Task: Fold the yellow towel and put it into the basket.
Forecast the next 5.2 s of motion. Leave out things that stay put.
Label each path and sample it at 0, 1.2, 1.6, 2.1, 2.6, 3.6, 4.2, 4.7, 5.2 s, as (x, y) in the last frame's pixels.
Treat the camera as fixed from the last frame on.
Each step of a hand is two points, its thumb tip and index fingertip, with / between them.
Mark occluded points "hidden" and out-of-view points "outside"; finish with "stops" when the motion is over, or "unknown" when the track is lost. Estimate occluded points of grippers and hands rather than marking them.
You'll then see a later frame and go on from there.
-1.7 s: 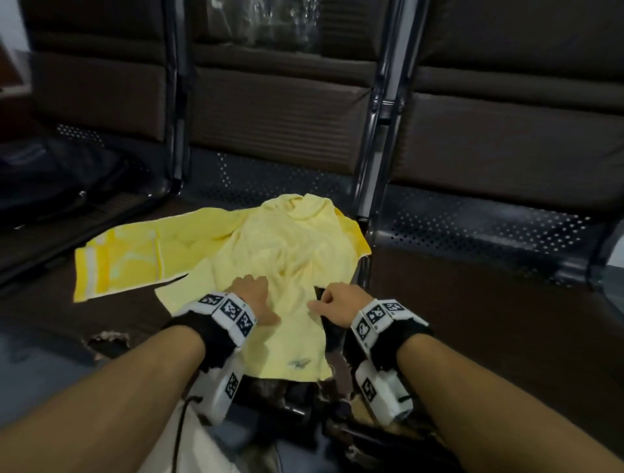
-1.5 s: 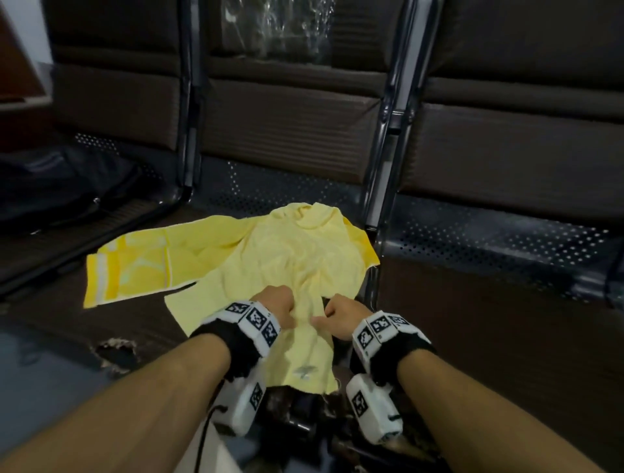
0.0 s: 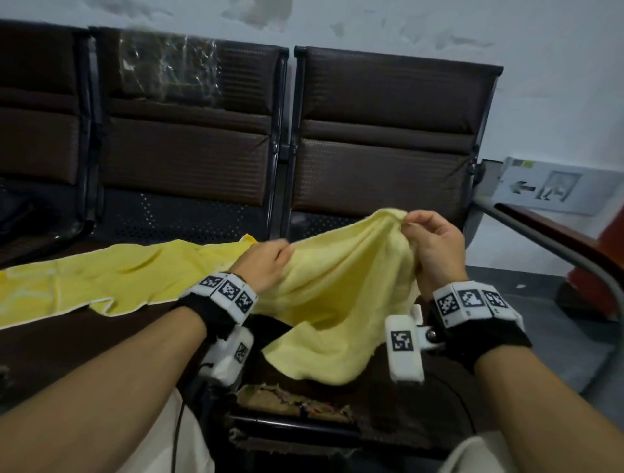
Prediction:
pale yellow towel: (341, 293) (294, 293) (282, 301) (294, 288) (322, 298) (317, 297) (317, 333) (315, 332) (309, 314)
left hand: (295, 243)/(282, 262) (271, 237)/(266, 253) (290, 266)/(301, 265) (292, 286)/(294, 278) (298, 238)/(299, 249) (287, 248)/(280, 257) (303, 310)/(296, 324) (285, 327)/(282, 313) (270, 243)/(273, 255)
right hand: (399, 227)/(405, 220) (347, 274)/(358, 289) (302, 264)/(307, 259) (332, 235)/(323, 235) (384, 235)/(380, 234) (380, 234)/(375, 233) (358, 303)/(350, 303) (362, 318)/(351, 295) (368, 347)/(361, 339)

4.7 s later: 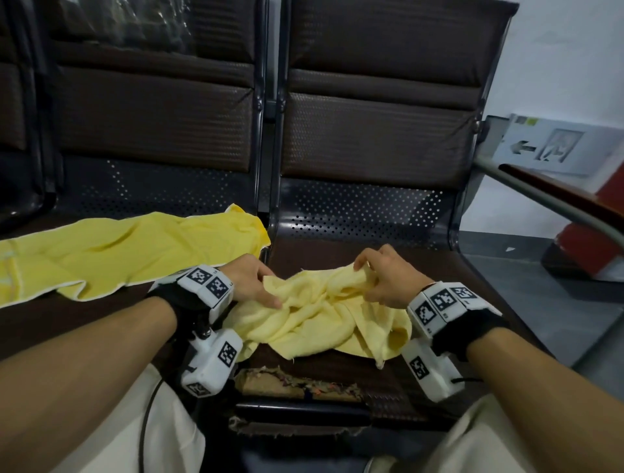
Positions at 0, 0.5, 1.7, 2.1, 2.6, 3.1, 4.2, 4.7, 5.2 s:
pale yellow towel: (320, 312) (313, 293) (302, 306) (306, 308) (289, 286) (289, 287) (351, 277) (334, 294) (329, 310)
left hand: (283, 305)/(279, 290) (263, 214)/(266, 228) (290, 246)/(292, 247) (299, 242)/(301, 252) (222, 204)/(228, 205) (203, 206)/(207, 204) (268, 153)/(284, 161) (197, 131)/(207, 136) (239, 191)/(247, 198)
right hand: (366, 293)/(354, 268) (373, 322)/(364, 314) (289, 254)/(285, 252) (300, 247)/(304, 248) (342, 286)/(373, 282) (377, 261)/(373, 256) (457, 155)/(457, 154) (471, 149)/(477, 167) (429, 218)/(425, 221)

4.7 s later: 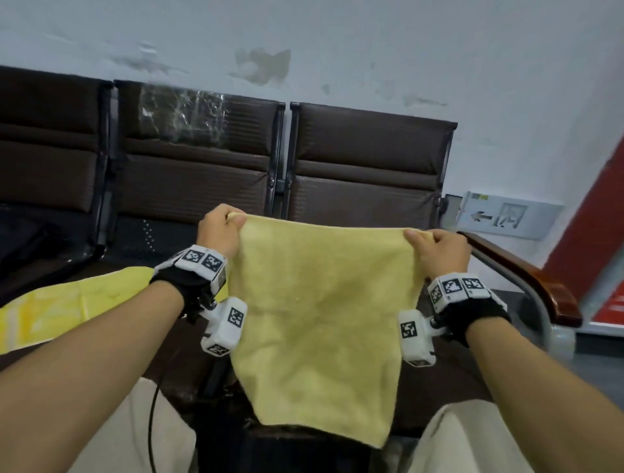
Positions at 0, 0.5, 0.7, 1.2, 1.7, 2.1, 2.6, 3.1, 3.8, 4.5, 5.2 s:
pale yellow towel: (322, 322) (319, 332) (318, 335) (311, 346) (315, 343) (313, 346) (299, 345) (289, 330) (326, 230) (325, 348) (313, 335)
left hand: (240, 217)/(245, 218) (258, 250)/(262, 255) (257, 252)/(265, 261) (290, 272)/(296, 270) (304, 286)/(313, 290) (298, 287)/(306, 282) (282, 276)/(292, 276) (273, 251)/(282, 249) (292, 196)/(300, 194) (294, 315)/(303, 312) (294, 322)/(295, 310)
right hand: (407, 230)/(413, 240) (393, 272)/(391, 274) (376, 275)/(370, 272) (331, 303)/(327, 304) (308, 294)/(313, 294) (304, 297)/(312, 305) (332, 308)/(326, 295) (344, 265)/(339, 272) (371, 201)/(373, 211) (359, 323)/(359, 327) (335, 380)/(332, 356)

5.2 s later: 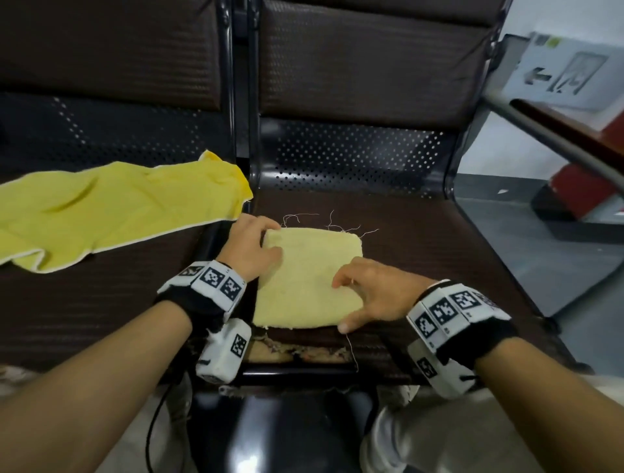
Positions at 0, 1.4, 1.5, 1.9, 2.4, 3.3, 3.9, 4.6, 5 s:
pale yellow towel: (307, 278) (311, 277) (309, 285) (341, 297) outside outside outside hidden hidden
left hand: (280, 247)/(280, 229) (284, 263)/(277, 258) (290, 265)/(273, 272) (353, 276)/(346, 248) (611, 276)/(566, 263) outside outside (158, 245)/(165, 240) (125, 254)/(119, 238)
right hand: (339, 326)/(334, 290) (333, 251)/(360, 255) (329, 245)/(350, 247) (362, 186)/(376, 179) outside outside outside (213, 221)/(219, 219) (201, 226)/(199, 214)

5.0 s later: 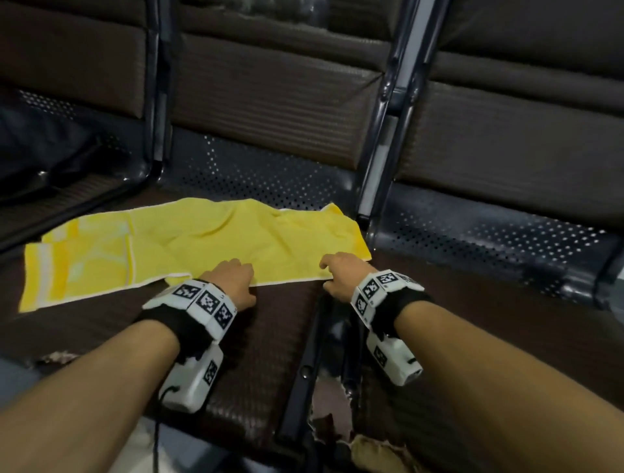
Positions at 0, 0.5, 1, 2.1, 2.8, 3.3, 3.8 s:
bright yellow towel with white trim: (195, 244) (197, 248) (355, 297) (409, 331) (440, 351) (483, 365) (445, 362)
left hand: (254, 295)/(249, 277) (267, 297)/(254, 271) (348, 261)/(339, 281) (428, 238)/(418, 261) (477, 297)/(445, 258) (443, 282)/(443, 294) (453, 296)/(448, 301)
right hand: (326, 282)/(323, 268) (318, 271)/(326, 274) (506, 237)/(493, 244) (508, 292)/(516, 316) (492, 281)/(480, 295) (541, 315)/(578, 343) (470, 329)/(463, 317)

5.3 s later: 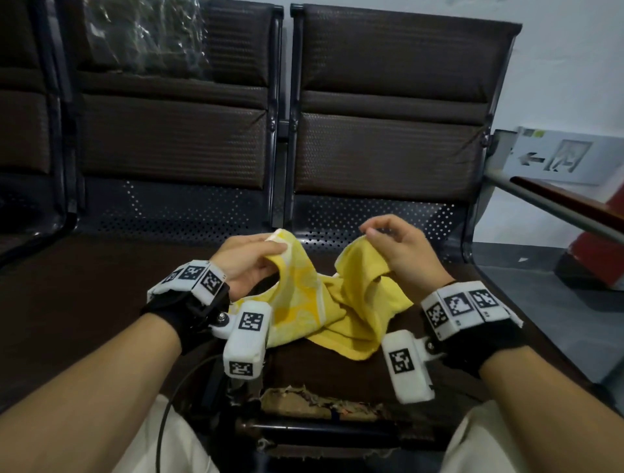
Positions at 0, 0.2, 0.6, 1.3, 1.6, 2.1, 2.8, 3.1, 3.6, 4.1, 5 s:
bright yellow towel with white trim: (331, 297) (324, 299) (323, 308) (328, 312) (324, 300) (306, 316) (316, 304) (313, 306) (314, 301) (348, 296) (345, 354)
left hand: (285, 249)/(290, 240) (277, 238)/(276, 230) (291, 249)/(299, 245) (328, 260)/(330, 252) (295, 233)/(305, 233) (230, 220)/(244, 225) (225, 231)/(233, 234) (211, 228)/(219, 231) (202, 228)/(208, 230) (259, 217)/(267, 219) (267, 228)/(268, 232)
right hand: (366, 233)/(359, 231) (360, 260)/(344, 251) (320, 266)/(323, 266) (332, 251)/(333, 258) (334, 262)/(366, 274) (363, 329)/(391, 324) (407, 281)/(410, 268) (408, 287)/(421, 291) (410, 257)/(414, 257) (467, 199)/(455, 205) (430, 250)/(421, 248)

